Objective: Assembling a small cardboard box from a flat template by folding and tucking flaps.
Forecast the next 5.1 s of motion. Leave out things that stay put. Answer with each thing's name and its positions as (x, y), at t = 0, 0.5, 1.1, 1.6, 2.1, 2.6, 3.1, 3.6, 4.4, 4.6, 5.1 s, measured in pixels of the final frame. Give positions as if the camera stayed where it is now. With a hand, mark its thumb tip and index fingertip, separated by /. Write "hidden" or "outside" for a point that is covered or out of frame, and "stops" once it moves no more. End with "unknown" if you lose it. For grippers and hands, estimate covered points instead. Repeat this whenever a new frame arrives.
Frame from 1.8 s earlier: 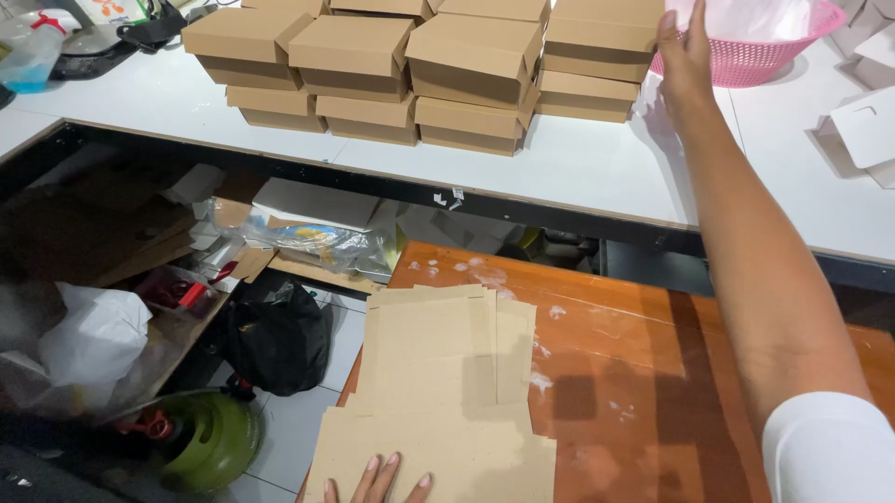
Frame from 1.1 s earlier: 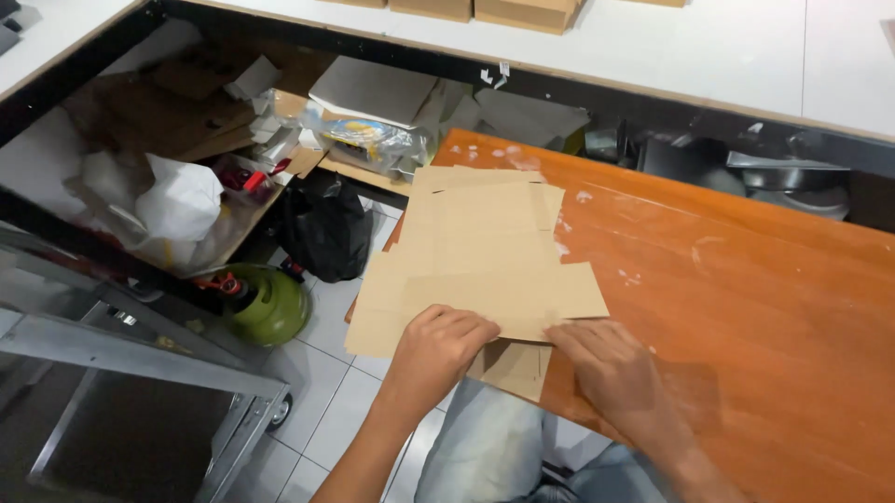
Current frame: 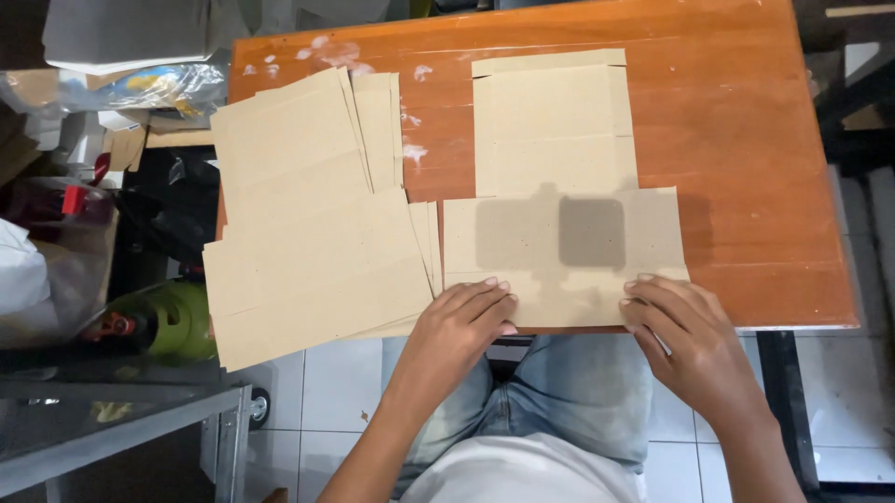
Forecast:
flat brown cardboard box template: (557, 200) (559, 194) (559, 193) (563, 195) (546, 185) (548, 187) (549, 191) (546, 189) stops
left hand: (513, 323)/(510, 307) (492, 249)/(487, 258) (502, 300)/(531, 278) (489, 261)/(503, 252) (494, 262)/(498, 233) (494, 267)/(499, 237) (490, 265)/(502, 237) (478, 266)/(500, 234) (470, 286)/(514, 237) (540, 287)/(557, 244) (581, 313)/(577, 262)
right hand: (628, 324)/(623, 305) (608, 259)/(618, 259) (594, 229)/(593, 216) (533, 314)/(524, 293) (526, 282)/(522, 276) (517, 274)/(537, 278) (534, 267)/(552, 267) (571, 270)/(609, 266) (625, 259)/(667, 253) (627, 257)/(669, 237) (628, 255)/(669, 234)

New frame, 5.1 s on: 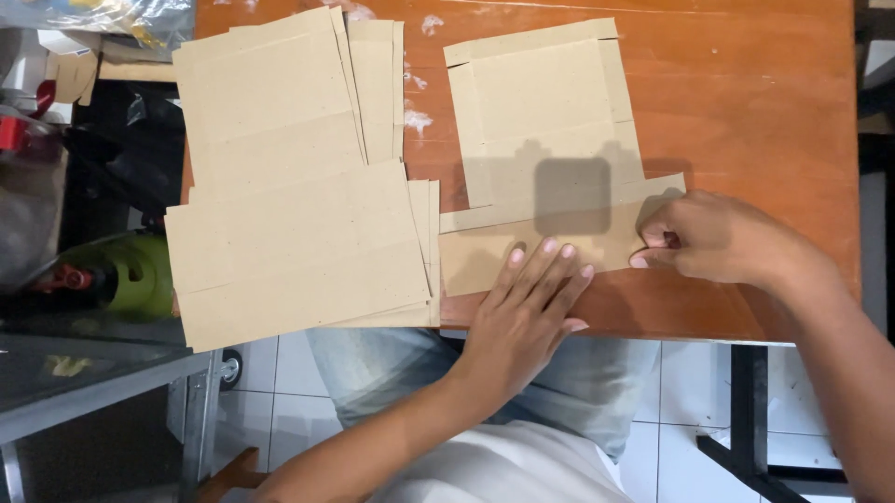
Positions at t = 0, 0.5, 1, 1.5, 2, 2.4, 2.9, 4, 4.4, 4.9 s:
flat brown cardboard box template: (551, 175) (553, 177) (547, 175) (547, 173) (545, 174) (556, 207) (565, 253) (551, 211) (542, 168) (548, 167)
left hand: (586, 319)/(591, 267) (514, 314)/(530, 280) (482, 305)/(507, 283) (496, 313)/(505, 292) (498, 296)/(479, 305) (465, 304)/(515, 261) (510, 269)/(543, 247) (475, 169)/(481, 237) (401, 138)/(425, 121) (503, 214)/(430, 102)
right hand: (641, 259)/(690, 242) (646, 258)/(693, 251) (502, 344)/(512, 280) (601, 296)/(599, 261) (581, 303)/(591, 211) (579, 306)/(574, 272) (586, 379)/(562, 371) (678, 170)/(673, 178) (635, 108)/(637, 98) (603, 120)/(595, 96)

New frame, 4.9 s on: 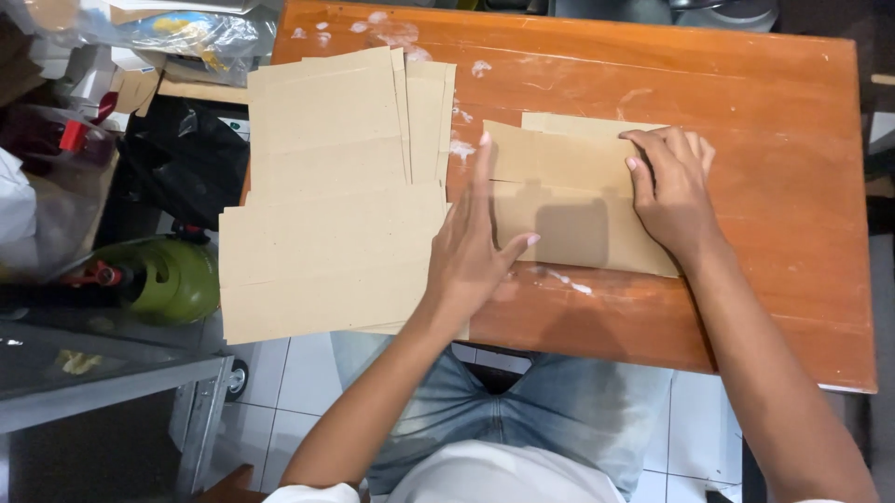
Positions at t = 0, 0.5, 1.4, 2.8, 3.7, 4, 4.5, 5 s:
left hand: (539, 235)/(486, 132) (560, 249)/(566, 214) (531, 235)/(544, 207) (522, 228)/(537, 219) (520, 230)/(540, 219) (519, 236)/(543, 218) (511, 237)/(544, 222) (522, 232)/(540, 225)
right hand: (630, 162)/(623, 140) (629, 159)/(629, 134) (547, 274)/(532, 179) (547, 272)/(541, 163) (561, 261)/(550, 171) (592, 264)/(580, 175) (606, 267)/(596, 179) (538, 263)/(539, 171)

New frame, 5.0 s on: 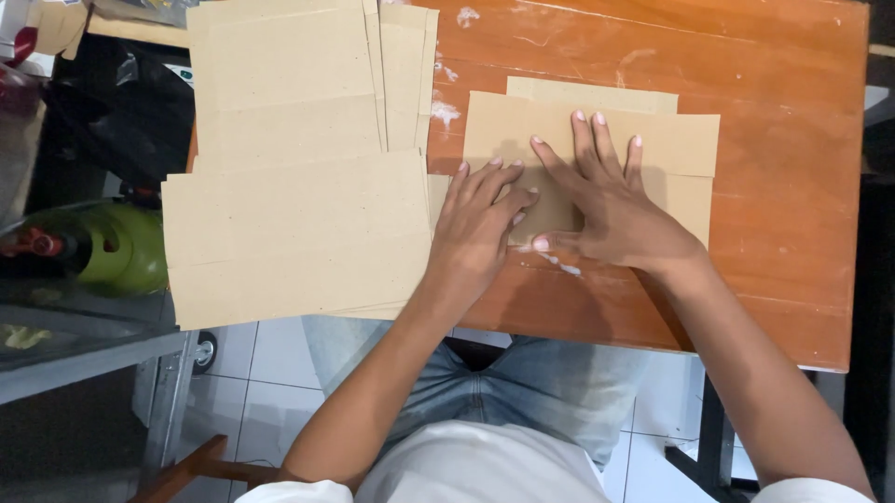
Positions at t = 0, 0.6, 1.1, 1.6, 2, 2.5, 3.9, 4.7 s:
flat brown cardboard box template: (587, 173) (588, 172) (586, 172) (596, 175) (598, 175) (590, 172) (582, 163) (567, 228)
left hand: (512, 209)/(532, 201) (494, 228)/(534, 199) (623, 310)/(623, 244) (527, 263)/(540, 240) (524, 272)/(533, 239) (516, 269)/(530, 244) (492, 63)/(510, 51) (535, 122)/(525, 35)
right hand: (529, 244)/(534, 142) (619, 247)/(608, 159) (629, 253)/(616, 167) (631, 252)/(617, 168) (536, 249)/(560, 136) (610, 253)/(641, 148) (600, 176)/(612, 97) (559, 368)/(539, 317)

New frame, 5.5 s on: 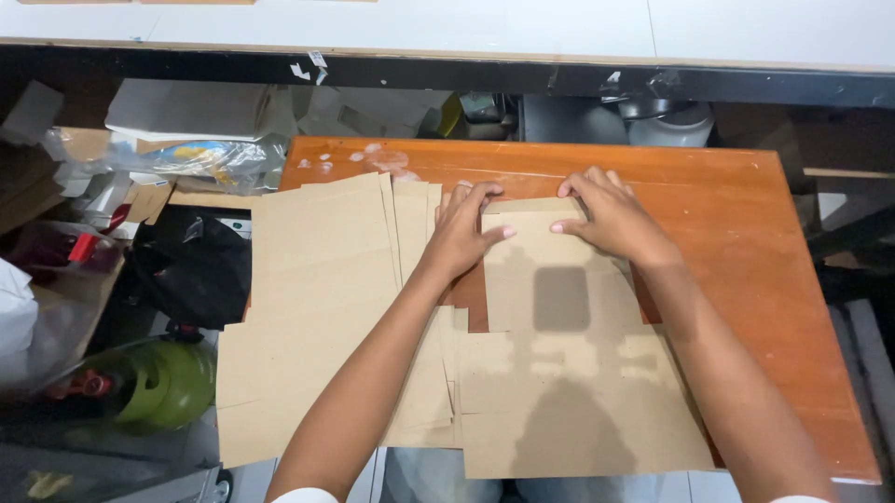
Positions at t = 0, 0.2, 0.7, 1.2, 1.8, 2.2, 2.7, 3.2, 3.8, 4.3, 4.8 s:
flat brown cardboard box template: (566, 333) (565, 335) (567, 334) (568, 336) (570, 337) (569, 342) stops
left hand: (511, 236)/(504, 192) (504, 221)/(501, 198) (505, 223)/(499, 195) (502, 229)/(496, 204) (499, 231)/(480, 211) (501, 229)/(488, 217) (501, 230)/(507, 222) (495, 236)/(499, 239) (506, 252)/(515, 242) (496, 233)/(494, 233) (494, 231)/(493, 232)
right hand: (560, 233)/(563, 199) (555, 232)/(563, 199) (557, 234)/(566, 198) (556, 236)/(575, 209) (557, 236)/(600, 200) (552, 240)/(596, 197) (566, 225)/(565, 215) (575, 231)/(580, 240) (561, 258)/(550, 233) (520, 266)/(513, 232) (520, 272)/(508, 227)

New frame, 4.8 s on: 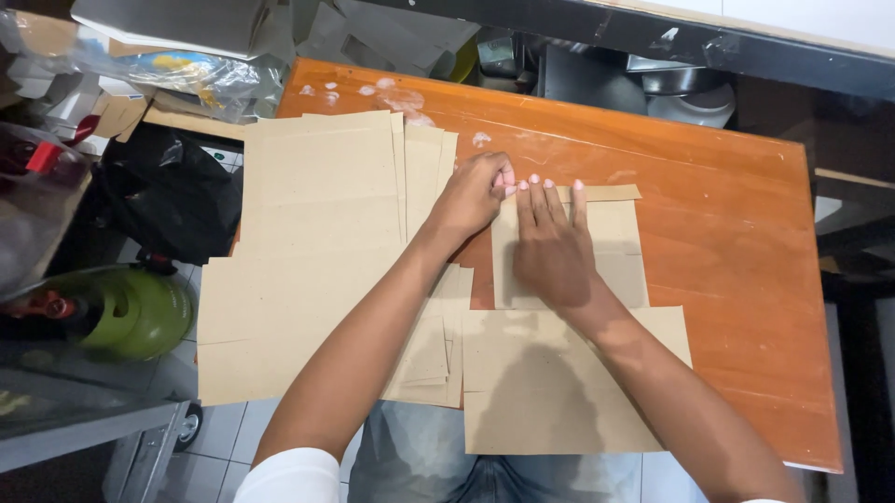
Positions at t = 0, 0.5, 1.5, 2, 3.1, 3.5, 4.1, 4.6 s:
flat brown cardboard box template: (571, 319) (569, 317) (565, 319) (563, 319) (574, 314) (572, 319) (578, 292) (572, 317)
left hand: (508, 190)/(508, 191) (509, 189)/(507, 189) (515, 188)/(513, 195) (517, 189)/(516, 194) (519, 187)/(520, 191) (518, 192)/(519, 197) (528, 220)/(541, 147) (536, 318)/(537, 263)
right hand: (530, 236)/(523, 188) (528, 224)/(527, 189) (535, 196)/(533, 195) (554, 202)/(554, 200) (612, 198)/(612, 198) (570, 192)/(574, 195) (583, 180)/(565, 162) (616, 238)/(603, 243)

